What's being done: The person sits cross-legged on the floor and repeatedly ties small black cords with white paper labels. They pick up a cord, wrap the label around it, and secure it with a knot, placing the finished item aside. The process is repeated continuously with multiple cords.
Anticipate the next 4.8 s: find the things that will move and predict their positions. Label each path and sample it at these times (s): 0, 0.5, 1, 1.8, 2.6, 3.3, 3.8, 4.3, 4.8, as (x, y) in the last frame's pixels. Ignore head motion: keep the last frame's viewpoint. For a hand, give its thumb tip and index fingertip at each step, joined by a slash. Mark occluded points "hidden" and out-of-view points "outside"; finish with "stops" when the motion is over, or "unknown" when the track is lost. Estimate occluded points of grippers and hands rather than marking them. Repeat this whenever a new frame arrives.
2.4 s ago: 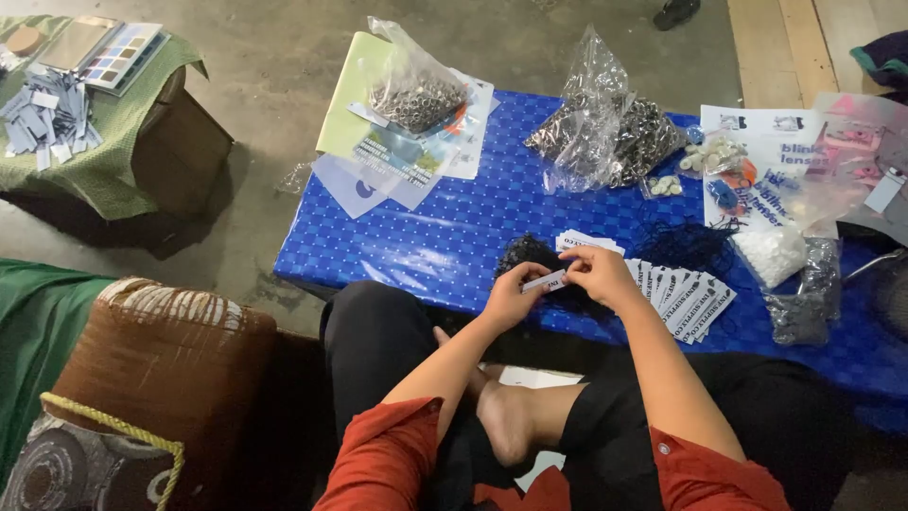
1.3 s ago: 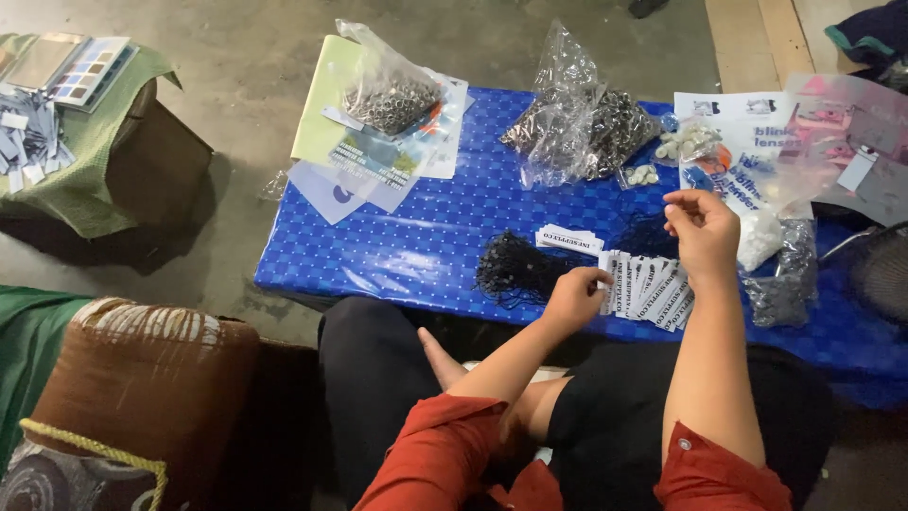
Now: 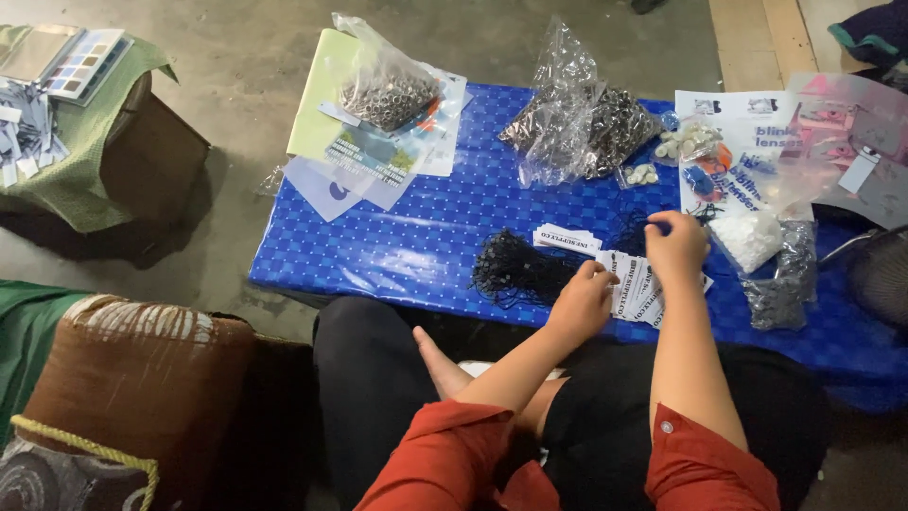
white printed paper label: hidden hidden (558, 239) (562, 237) (493, 281) (488, 246) (514, 235) (504, 255) (501, 255)
thin black cord: hidden hidden hidden hidden hidden (525, 264) (542, 249) (579, 239) (524, 255)
left hand: (607, 293)/(615, 284) (494, 292)/(503, 283) (477, 290)/(486, 282) (474, 291)/(482, 284) (495, 286)/(493, 278) (502, 272)/(501, 254) (537, 267)/(530, 247) (516, 271)/(516, 271) (508, 277)/(507, 275)
right hand: (650, 224)/(650, 221) (582, 252)/(585, 237) (582, 253)/(582, 237) (589, 248)/(588, 239) (507, 268)/(499, 266) (533, 262)/(528, 262) (546, 244)/(542, 243) (593, 219)/(587, 214) (540, 269)/(524, 256)

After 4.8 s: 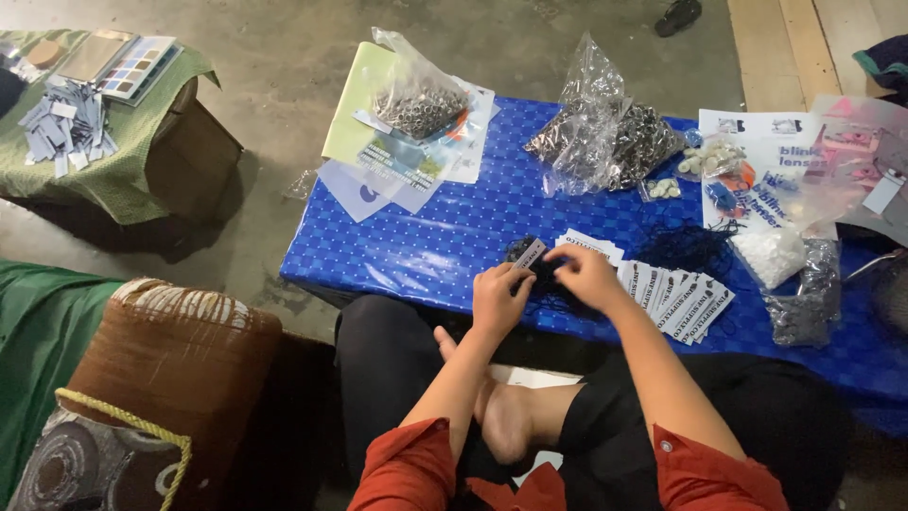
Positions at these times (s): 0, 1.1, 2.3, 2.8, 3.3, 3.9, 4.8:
white printed paper label: (526, 258) (542, 274) (535, 270) (588, 283) (632, 287) (629, 286) hidden
thin black cord: (548, 260) (556, 259) (581, 247) (650, 244) (686, 240) (669, 239) hidden
left hand: (532, 279)/(531, 278) (531, 293)/(544, 262) (521, 279)/(529, 268) (570, 298)/(574, 291) (645, 314)/(652, 302) (643, 318)/(648, 301) (521, 298)/(533, 289)
right hand: (563, 274)/(548, 261) (559, 262)/(558, 265) (619, 225)/(626, 222) (707, 203)/(717, 201) (742, 204)/(751, 204) (701, 212)/(707, 209) (608, 260)/(610, 250)

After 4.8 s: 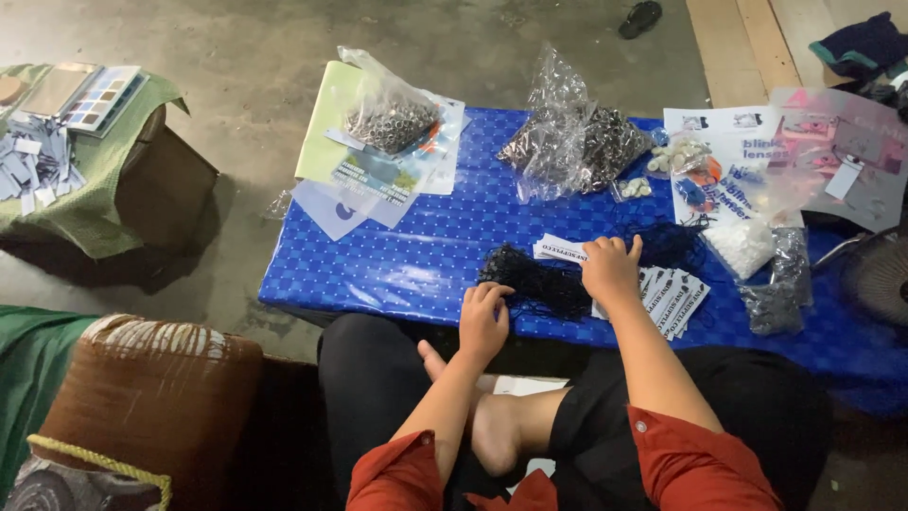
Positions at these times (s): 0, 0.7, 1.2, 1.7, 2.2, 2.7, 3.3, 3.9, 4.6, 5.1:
white printed paper label: (565, 250) (520, 267) (469, 275) (480, 274) (486, 274) (474, 272) (490, 278) (503, 283) (509, 286) (506, 290)
thin black cord: hidden hidden hidden (513, 287) (516, 275) (555, 256) (509, 293) (520, 277) (522, 274) (520, 282)
left hand: (500, 305)/(511, 295) (496, 289)/(490, 272) (471, 290)/(453, 267) (483, 293)/(495, 286) (499, 289)/(500, 287) (487, 285)/(487, 284) (503, 294)/(498, 293) (507, 305)/(516, 296) (503, 313)/(517, 300) (504, 312)/(517, 300)
right hand: (584, 261)/(585, 250) (546, 261)/(539, 250) (526, 274)/(524, 272) (512, 293)/(511, 289) (517, 266)/(514, 261) (560, 240)/(561, 233) (512, 299)/(504, 295) (520, 276)/(519, 284) (525, 281)/(524, 274) (520, 286)/(517, 280)

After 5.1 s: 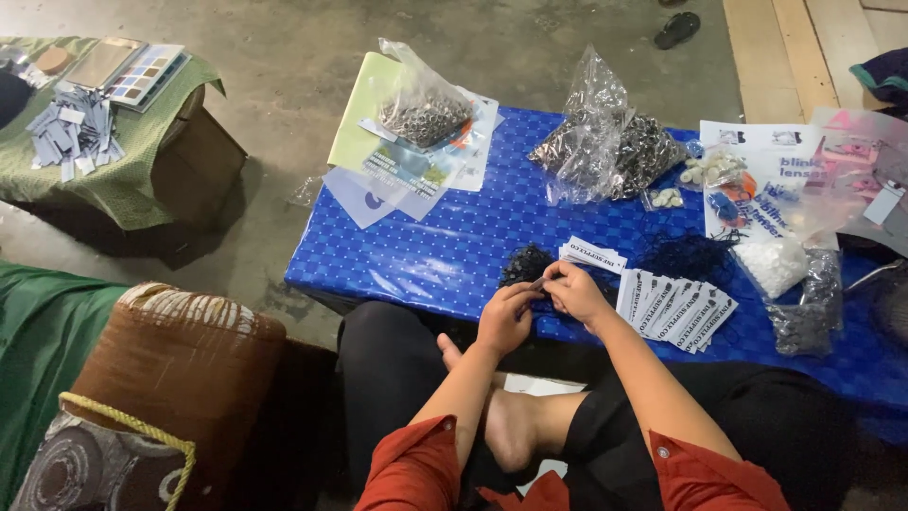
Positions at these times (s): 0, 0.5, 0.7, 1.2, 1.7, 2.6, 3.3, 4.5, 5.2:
white printed paper label: (535, 287) (535, 286) (535, 288) (533, 282) (528, 288) (532, 289) (576, 288) (633, 289) (628, 295)
thin black cord: (546, 281) (545, 281) (545, 281) (551, 275) (548, 272) (549, 277) (625, 253) (695, 245) (648, 254)
left hand: (528, 309)/(542, 298) (529, 312)/(541, 301) (529, 312)/(541, 301) (524, 306)/(540, 294) (526, 302)/(531, 269) (528, 305)/(539, 277) (565, 308)/(576, 293) (646, 334)/(657, 318) (600, 317)/(612, 298)
right hand: (545, 285)/(543, 279) (545, 282)/(542, 282) (543, 284)/(541, 281) (555, 275)/(555, 278) (550, 278)/(549, 279) (547, 277)/(547, 271) (684, 217)/(687, 214) (763, 219)/(771, 218) (647, 247)/(648, 241)

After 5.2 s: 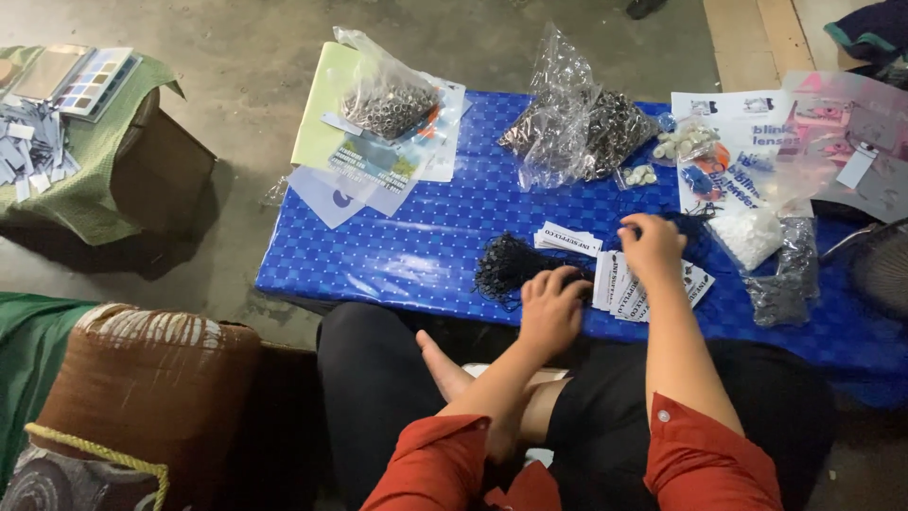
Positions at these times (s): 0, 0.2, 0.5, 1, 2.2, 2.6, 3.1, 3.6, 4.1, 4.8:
white printed paper label: (570, 240) (570, 240) (562, 240) (562, 241) (539, 246) (472, 257) (467, 269) (493, 278) (483, 280) (475, 277)
thin black cord: hidden hidden hidden hidden hidden hidden (519, 273) (513, 262) (532, 257) (529, 255)
left hand: (576, 306)/(587, 286) (532, 292)/(539, 272) (469, 272)/(472, 253) (473, 273)/(477, 258) (476, 270)/(479, 258) (470, 273)/(466, 264) (463, 276)/(468, 270) (508, 280)/(509, 276) (494, 276)/(496, 276) (486, 271)/(488, 277)
right hand: (622, 229)/(622, 224) (591, 248)/(591, 234) (586, 254)/(586, 237) (587, 248)/(584, 231) (568, 252)/(559, 235) (512, 273)/(506, 263) (517, 276)/(517, 274) (523, 263)/(523, 263) (569, 252)/(567, 245) (564, 246)/(562, 249)

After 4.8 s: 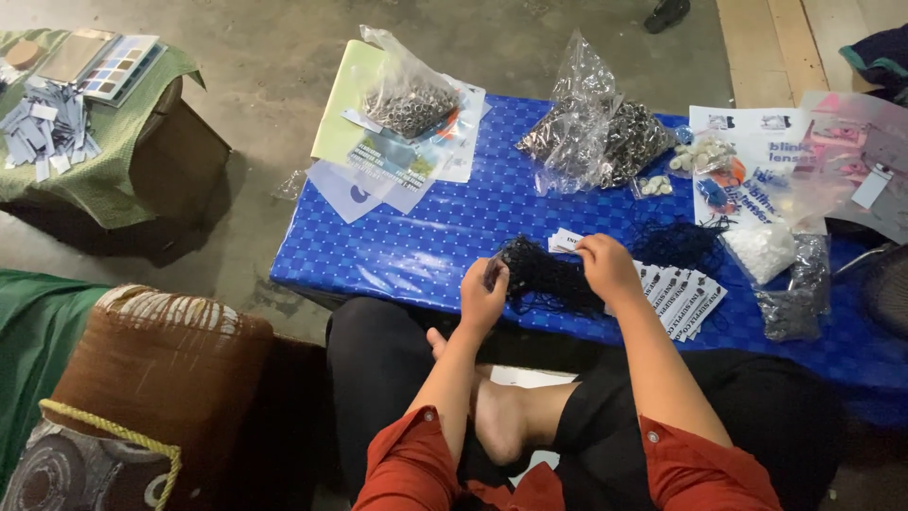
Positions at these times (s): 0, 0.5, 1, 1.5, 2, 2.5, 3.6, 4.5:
white printed paper label: (492, 274) (493, 268) (518, 268) (529, 276) (528, 270) (528, 270) (539, 283) (507, 274)
thin black cord: (543, 257) (559, 254) (535, 259) (539, 263) (542, 257) (541, 258) (550, 274) (546, 254)
left hand: (501, 270)/(504, 275) (503, 263)/(503, 260) (523, 272)/(523, 261) (535, 278)/(542, 269) (527, 271)/(535, 264) (533, 275)/(536, 264) (538, 291)/(545, 281) (504, 280)/(508, 257)
right hand: (578, 249)/(576, 252) (605, 232)/(599, 233) (535, 253)/(534, 256) (539, 257)/(538, 260) (543, 255)/(542, 258) (541, 256)/(540, 254) (550, 279)/(546, 282) (604, 234)/(607, 240)

